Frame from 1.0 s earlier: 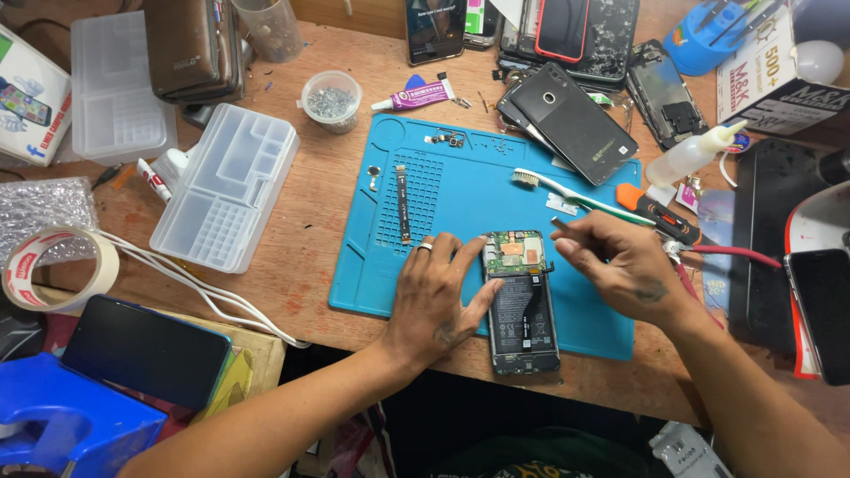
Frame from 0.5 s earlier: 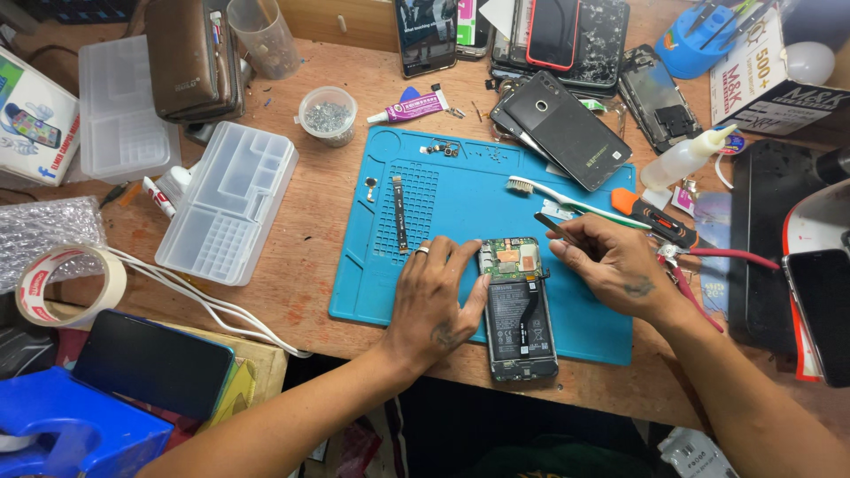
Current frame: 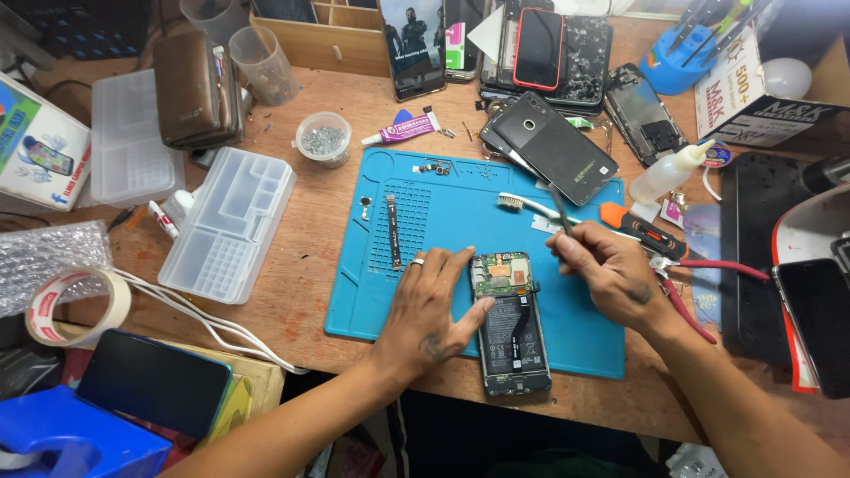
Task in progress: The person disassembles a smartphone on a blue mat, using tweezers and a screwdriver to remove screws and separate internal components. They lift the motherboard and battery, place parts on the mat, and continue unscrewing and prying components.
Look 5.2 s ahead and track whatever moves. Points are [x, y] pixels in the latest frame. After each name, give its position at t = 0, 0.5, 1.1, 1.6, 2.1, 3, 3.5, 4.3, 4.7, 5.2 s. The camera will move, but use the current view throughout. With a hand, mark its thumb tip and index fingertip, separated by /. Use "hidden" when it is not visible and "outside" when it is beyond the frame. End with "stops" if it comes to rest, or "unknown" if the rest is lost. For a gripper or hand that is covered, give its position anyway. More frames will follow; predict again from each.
metal tweezers: [562, 215] [593, 252] [598, 232] [591, 236] [587, 240] [607, 278] [609, 282] [609, 282] hidden hidden
black and orange pry knife: [641, 230] [641, 230] [641, 230] [641, 230] [641, 230] [641, 230] [632, 226] [635, 219] [597, 220] [586, 249]
orange and black phone flex cable: [523, 332] [523, 332] [540, 364] [555, 392] [557, 389] stops
left hand: [490, 305]/[468, 250] [503, 335]/[473, 263] [521, 372]/[539, 334] [530, 421]/[539, 361] [524, 404]/[539, 360] stops
right hand: [562, 241]/[552, 246] [562, 263]/[555, 255] [563, 248]/[557, 244] [556, 248]/[557, 240] [542, 254]/[547, 241] [606, 321]/[622, 291] [647, 232]/[648, 217] [606, 234]/[617, 222] [554, 243]/[559, 228] [543, 256]/[564, 233]

